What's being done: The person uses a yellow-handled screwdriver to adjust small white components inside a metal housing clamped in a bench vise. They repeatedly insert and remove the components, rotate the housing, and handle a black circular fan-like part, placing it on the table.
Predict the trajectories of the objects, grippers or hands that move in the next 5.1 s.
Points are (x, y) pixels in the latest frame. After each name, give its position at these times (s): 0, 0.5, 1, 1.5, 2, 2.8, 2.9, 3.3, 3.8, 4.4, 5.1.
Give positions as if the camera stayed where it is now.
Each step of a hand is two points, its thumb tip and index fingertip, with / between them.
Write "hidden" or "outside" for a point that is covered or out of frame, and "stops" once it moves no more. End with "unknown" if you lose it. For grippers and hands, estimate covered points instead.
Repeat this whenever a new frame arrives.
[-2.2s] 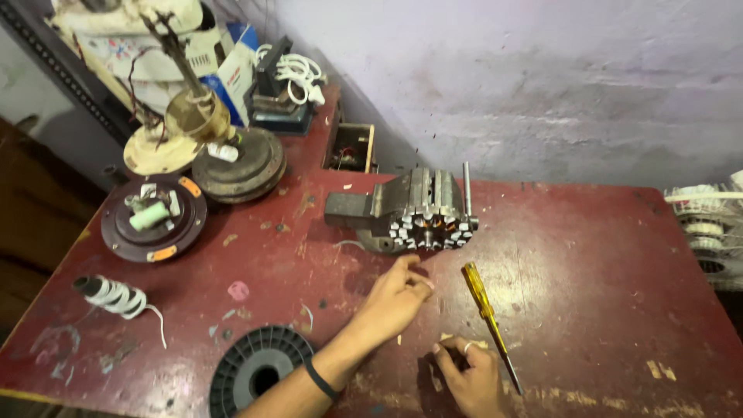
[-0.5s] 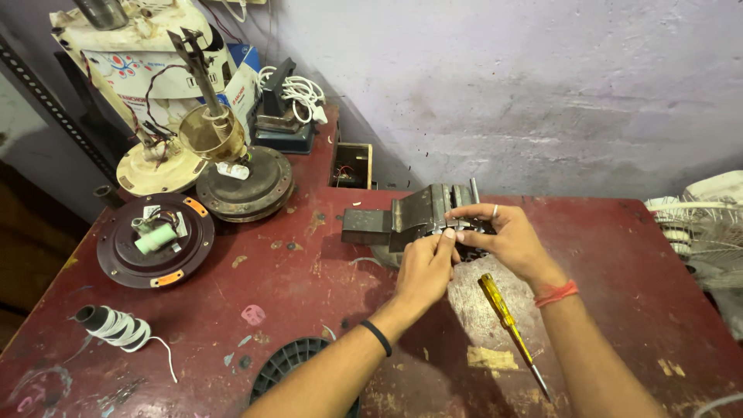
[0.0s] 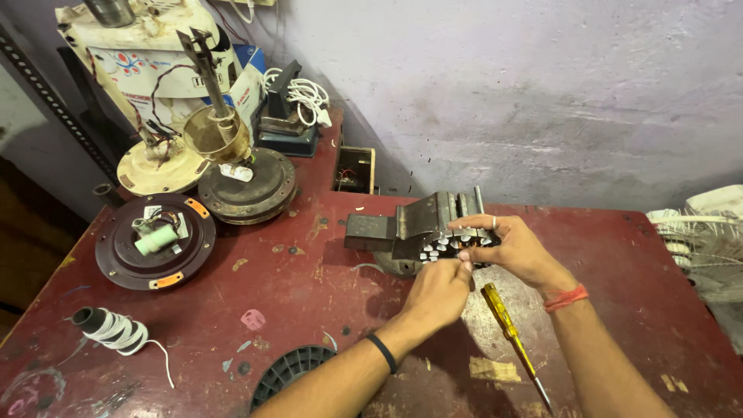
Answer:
left hand: (468, 261)/(466, 287) (469, 286)/(459, 300) (473, 273)/(456, 300) (506, 375)/(482, 382) (485, 266)/(482, 298) (460, 249)/(460, 283) (461, 250)/(461, 284) (466, 256)/(465, 292) (465, 255)/(468, 290) (458, 269)/(466, 297) (478, 302)/(472, 333)
right hand: (465, 254)/(452, 229) (463, 258)/(451, 229) (465, 256)/(462, 241) (461, 262)/(470, 225) (478, 253)/(475, 246) (470, 248)/(470, 228) (470, 246)/(470, 226) (471, 247)/(480, 219) (465, 246)/(473, 225) (457, 253)/(455, 232) (469, 261)/(463, 238)

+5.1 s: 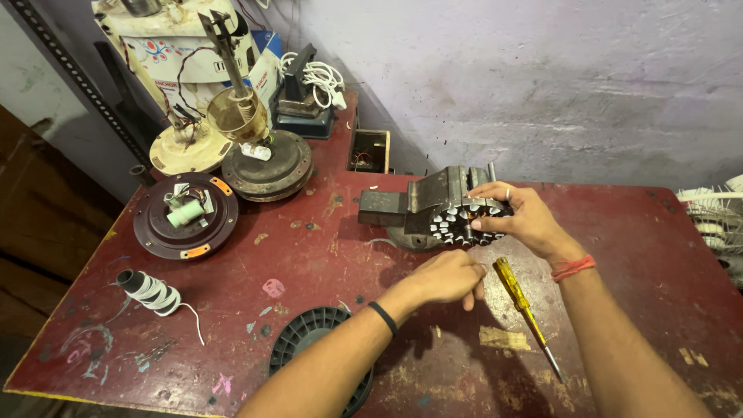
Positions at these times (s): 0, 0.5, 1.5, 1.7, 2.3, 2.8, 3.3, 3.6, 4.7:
left hand: (484, 267)/(478, 296) (494, 301)/(475, 327) (456, 363)/(457, 349) (447, 305)/(452, 299) (458, 237)/(469, 240) (463, 205)/(460, 197) (465, 207)/(459, 200) (462, 209)/(459, 199) (464, 251)/(475, 258)
right hand: (475, 227)/(470, 206) (473, 225)/(473, 207) (475, 282)/(469, 279) (472, 283)/(466, 281) (494, 254)/(498, 228) (484, 221)/(481, 215) (483, 212)/(480, 204) (483, 207)/(478, 195) (489, 289)/(483, 286)

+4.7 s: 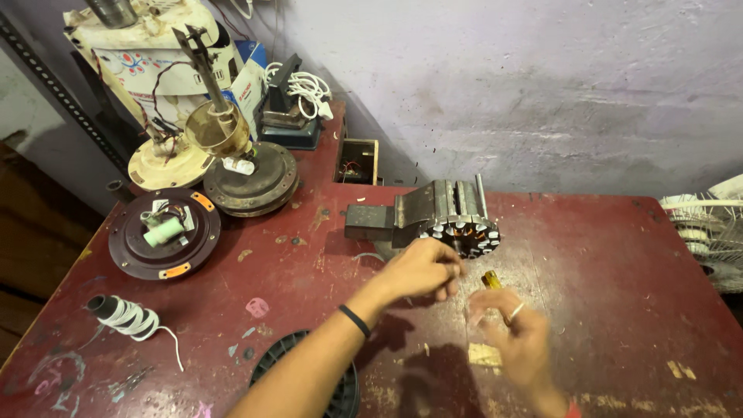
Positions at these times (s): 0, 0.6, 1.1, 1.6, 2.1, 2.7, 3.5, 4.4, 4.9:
left hand: (452, 268)/(463, 274) (444, 271)/(449, 269) (467, 389)/(482, 392) (469, 286)/(480, 295) (434, 293)/(441, 291) (459, 354)/(465, 364) (470, 402)/(474, 411) (455, 241)/(459, 261) (451, 236)/(448, 261)
right hand: (477, 308)/(471, 305) (458, 347)/(453, 350) (460, 262)/(453, 256) (462, 357)/(450, 348) (465, 322)/(463, 312) (468, 272)/(456, 262) (483, 285)/(476, 260) (469, 239)/(477, 228) (461, 241)/(462, 211)

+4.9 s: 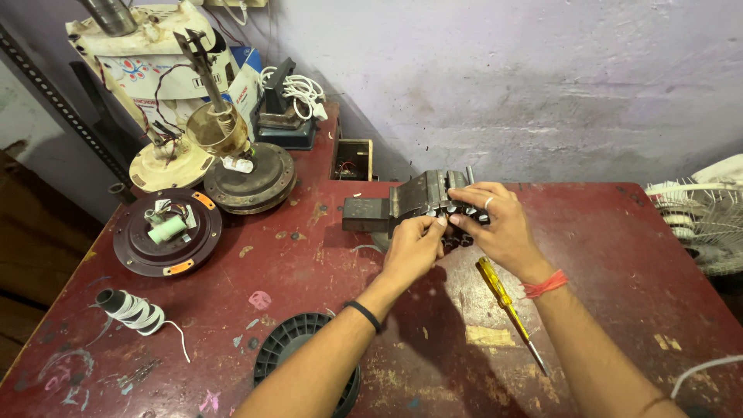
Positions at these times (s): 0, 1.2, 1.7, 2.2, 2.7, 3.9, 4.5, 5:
black plastic spool of copper wire: (305, 363) (305, 363) (305, 363) (305, 363) (316, 373) (260, 312) (238, 363) (261, 326)
left hand: (444, 218)/(442, 242) (448, 261)/(461, 271) (456, 333)/(453, 332) (440, 234)/(443, 224) outside/(341, 316) (252, 318)/(216, 291) (186, 337)/(213, 307) (243, 323)/(212, 296)
right hand: (454, 221)/(453, 193) (454, 230)/(453, 205) (479, 283)/(475, 273) (440, 352)/(435, 344) (434, 376)/(426, 355) (512, 305)/(512, 321) (476, 349)/(492, 355) (484, 393)/(494, 396)

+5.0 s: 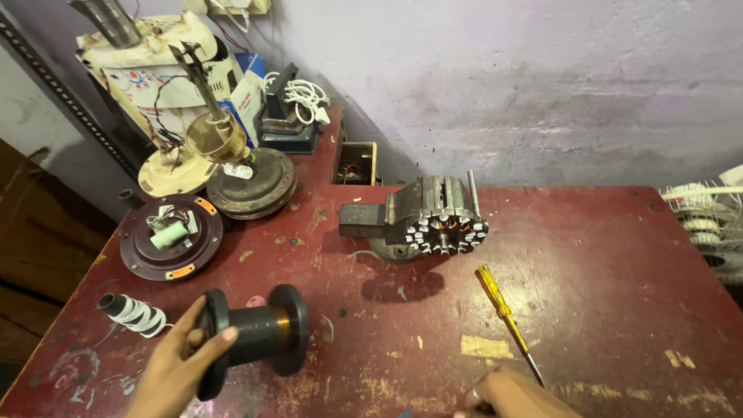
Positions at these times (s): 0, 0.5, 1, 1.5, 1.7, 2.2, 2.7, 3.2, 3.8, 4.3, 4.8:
black plastic spool of copper wire: (253, 334) (223, 323) (282, 367) stops
left hand: (226, 333)/(201, 305) (217, 320)/(177, 296) (326, 379)/(294, 321) (412, 268)/(389, 280) (446, 239)/(427, 260) (457, 280)/(455, 281) (436, 213)/(428, 216) (433, 217)/(423, 209) (435, 231)/(430, 236) (430, 242)/(440, 239) (435, 251)/(448, 255)
right hand: (469, 412)/(482, 415) (511, 406)/(505, 382) (537, 324)/(548, 310) (457, 257)/(468, 242) (441, 296)/(443, 296) (456, 245)/(452, 222) (452, 228)/(459, 219) (448, 232)/(448, 200) (449, 228)/(442, 206) (452, 234)/(444, 209) (451, 234)/(445, 212)

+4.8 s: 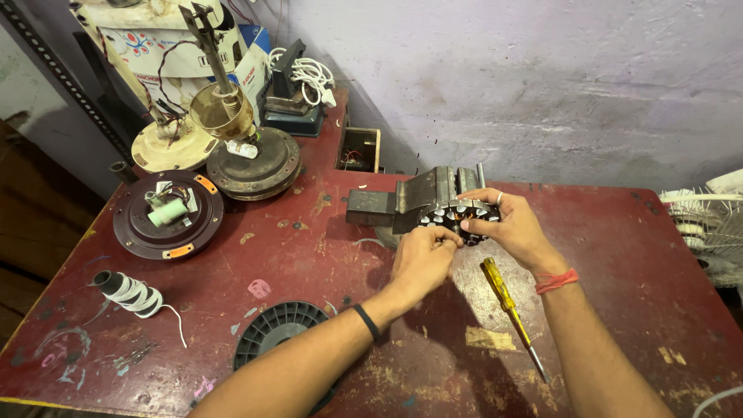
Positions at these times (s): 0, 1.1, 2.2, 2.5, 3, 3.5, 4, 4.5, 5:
left hand: (451, 241)/(462, 246) (475, 318)/(485, 328) (478, 263)/(485, 274) (454, 215)/(459, 238) (452, 216)/(455, 242) (455, 225)/(454, 252) (456, 236)/(452, 260) (462, 261)/(464, 279) (457, 288)/(447, 305)
right hand: (465, 225)/(460, 202) (460, 222)/(462, 207) (469, 226)/(466, 220) (473, 222)/(484, 210) (469, 218)/(470, 196) (464, 218)/(456, 197) (461, 223)/(455, 203) stops

